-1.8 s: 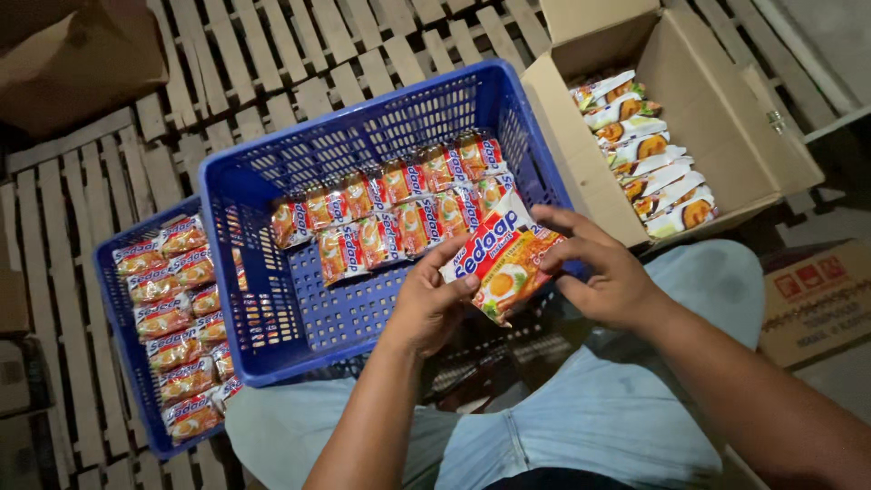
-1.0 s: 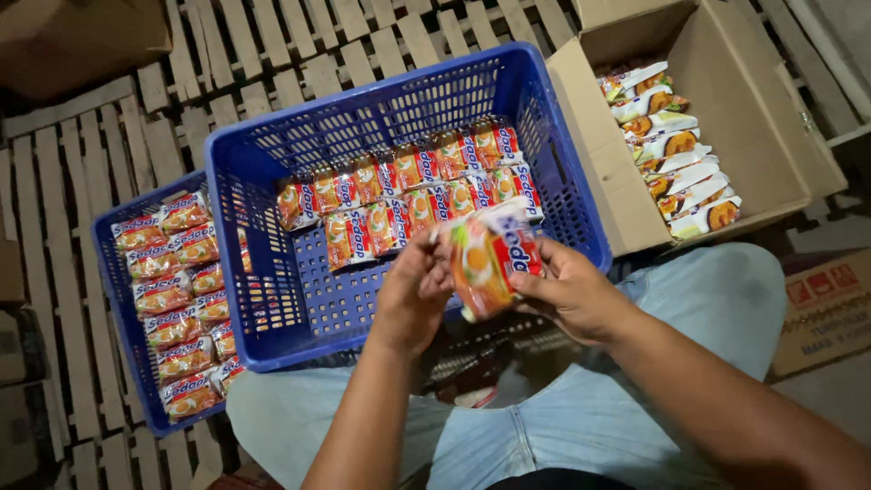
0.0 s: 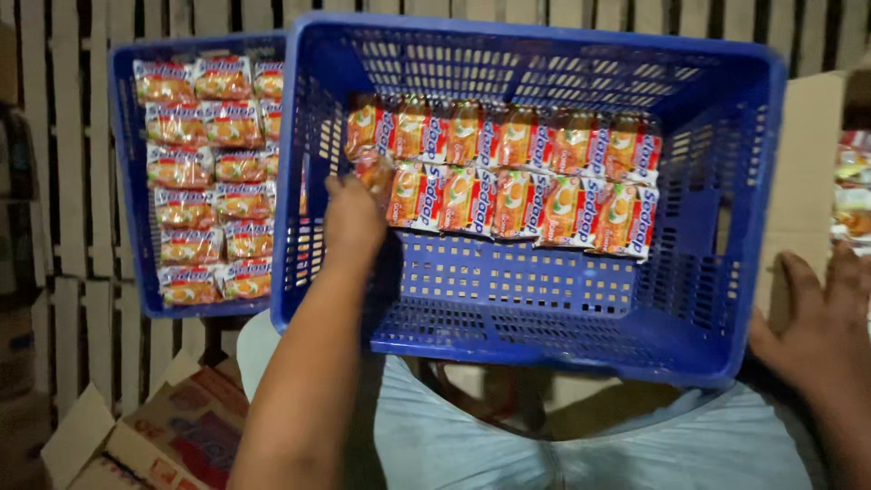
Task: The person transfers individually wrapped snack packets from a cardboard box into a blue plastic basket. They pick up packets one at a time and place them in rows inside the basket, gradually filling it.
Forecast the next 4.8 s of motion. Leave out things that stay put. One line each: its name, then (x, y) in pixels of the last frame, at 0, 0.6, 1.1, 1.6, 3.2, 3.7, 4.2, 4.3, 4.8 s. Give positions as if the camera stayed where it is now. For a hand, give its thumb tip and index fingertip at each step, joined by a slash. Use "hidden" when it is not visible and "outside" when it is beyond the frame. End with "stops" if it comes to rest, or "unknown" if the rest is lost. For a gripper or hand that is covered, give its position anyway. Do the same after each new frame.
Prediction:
orange and white Sedaap noodle packet: hidden hidden hidden hidden outside outside outside outside (704, 366)
left hand: (367, 213)/(359, 195) (382, 223)/(352, 177) (388, 209)/(400, 173) (380, 216)/(398, 170) unknown
right hand: (755, 319)/(790, 263) (756, 320)/(793, 263) (750, 314)/(791, 262) (745, 313)/(791, 256) outside outside outside outside (710, 428)/(751, 356)

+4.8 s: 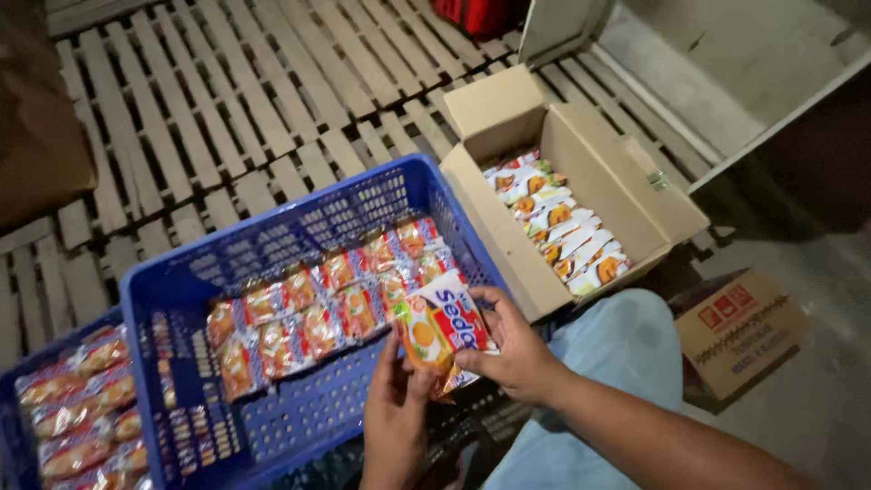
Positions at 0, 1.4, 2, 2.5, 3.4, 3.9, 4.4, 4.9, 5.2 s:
orange and white Sedaap noodle packet: (442, 331) (451, 334) (463, 329) stops
orange and white Sedaap noodle packet: hidden hidden hidden hidden (532, 180) (515, 196) (519, 162) (510, 205) (470, 274)
left hand: (424, 377)/(395, 337) (439, 342)/(429, 356) (451, 341)/(442, 345) (371, 333)/(372, 338) unknown
right hand: (457, 364)/(469, 309) (516, 271)/(522, 231) (512, 267)/(518, 229) (516, 271)/(520, 231) (560, 165)/(556, 182) (518, 189)/(533, 203) (541, 174)/(534, 151) (547, 258)/(525, 198) (505, 340)/(478, 264)

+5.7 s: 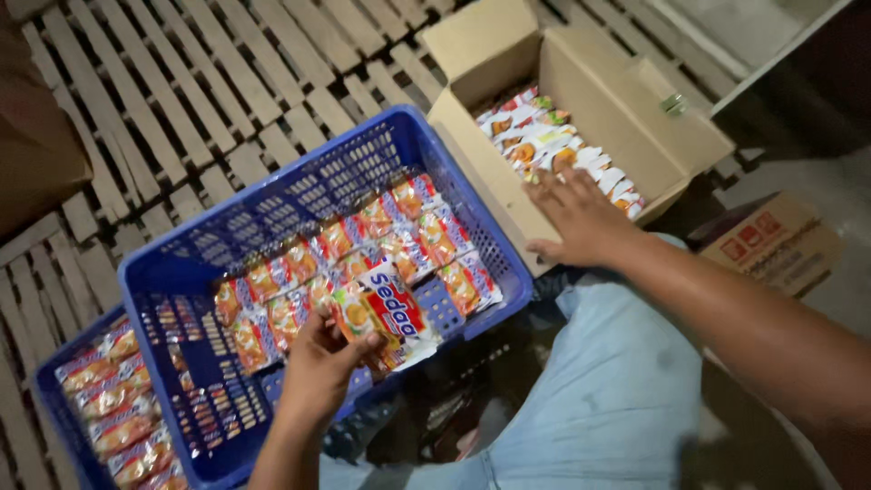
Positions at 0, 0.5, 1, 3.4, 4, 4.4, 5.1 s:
orange and white Sedaap noodle packet: (385, 318) (393, 309) (432, 314) (428, 307) stops
orange and white Sedaap noodle packet: hidden hidden hidden (510, 134) (496, 252) (462, 280) (405, 304)
left hand: (378, 343)/(361, 327) (387, 325)/(381, 314) (421, 328)/(412, 330) (415, 354)/(412, 356) (409, 331)/(414, 325) (413, 375)/(438, 331) (407, 359)/(385, 317)
right hand: (530, 257)/(525, 194) (521, 255)/(522, 193) (520, 250)/(520, 189) (526, 146)/(524, 112) (521, 243)/(509, 238) (517, 295)/(494, 285) (445, 381)/(442, 362)

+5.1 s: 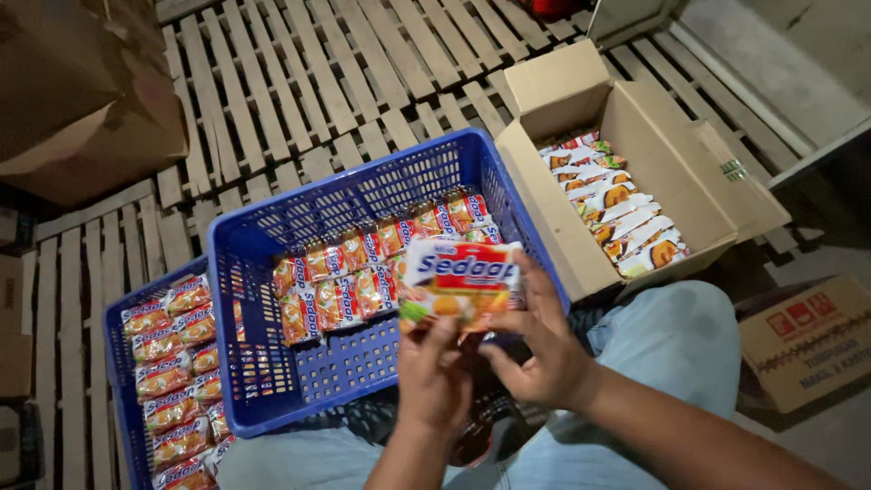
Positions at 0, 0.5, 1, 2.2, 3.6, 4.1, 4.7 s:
orange and white Sedaap noodle packet: (460, 284) (387, 300) (414, 337) (425, 329) stops
orange and white Sedaap noodle packet: hidden hidden hidden hidden (578, 195) (581, 179) (509, 279)
left hand: (457, 328)/(440, 294) (368, 314)/(356, 305) (401, 334)/(394, 332) (464, 345)/(458, 354) unknown
right hand: (487, 354)/(489, 333) (568, 272)/(572, 216) (564, 280)/(563, 227) (568, 280)/(564, 225) (588, 203)/(595, 193) (608, 197)/(606, 157) (531, 305)/(515, 260)

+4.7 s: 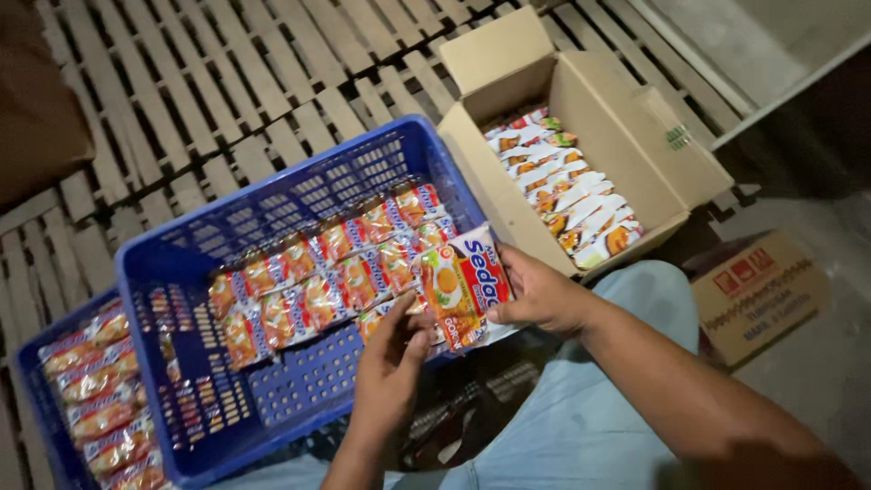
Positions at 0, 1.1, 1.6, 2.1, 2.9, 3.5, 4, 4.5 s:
orange and white Sedaap noodle packet: (464, 289) (316, 360) (344, 354) (350, 352) (343, 350) stops
orange and white Sedaap noodle packet: hidden hidden hidden hidden hidden hidden (568, 180) (548, 189)
left hand: (424, 342)/(413, 304) (307, 369)/(297, 356) (333, 373)/(327, 380) (340, 374)/(336, 375) (395, 361)/(390, 355) (388, 368)/(383, 366) unknown
right hand: (489, 323)/(469, 267) (518, 256)/(530, 199) (512, 257)/(517, 196) (512, 262)/(515, 198) (525, 261)/(532, 200) (655, 172)/(659, 146) (573, 174)/(586, 216) (547, 197)/(559, 199)

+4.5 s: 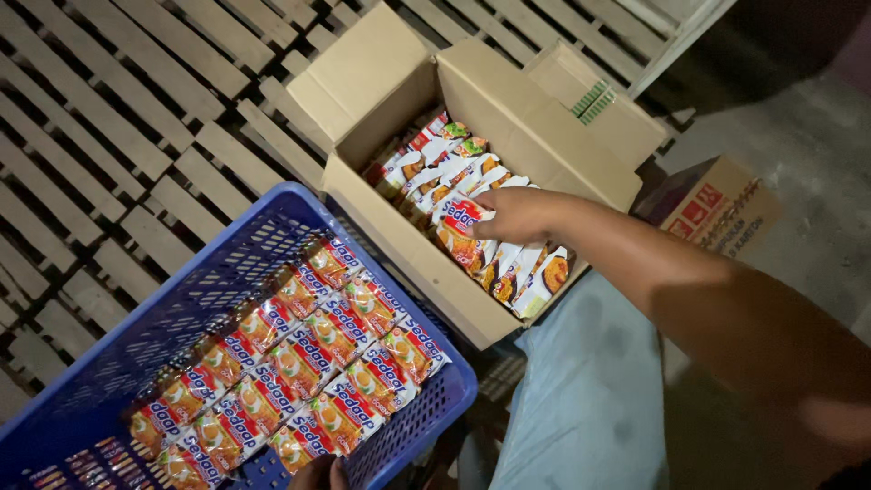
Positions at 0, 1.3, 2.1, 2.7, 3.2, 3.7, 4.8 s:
orange and white Sedaap noodle packet: (464, 230) (366, 444) outside (278, 475) (291, 462) (261, 472) (261, 472)
left hand: (339, 467)/(333, 463) outside/(329, 462) outside outside outside/(280, 489) outside unknown
right hand: (466, 241)/(482, 230) outside/(361, 463) (459, 315)/(449, 257) (484, 273)/(496, 283) (450, 275)/(461, 284) (483, 278)/(484, 276) (507, 218)/(512, 232)

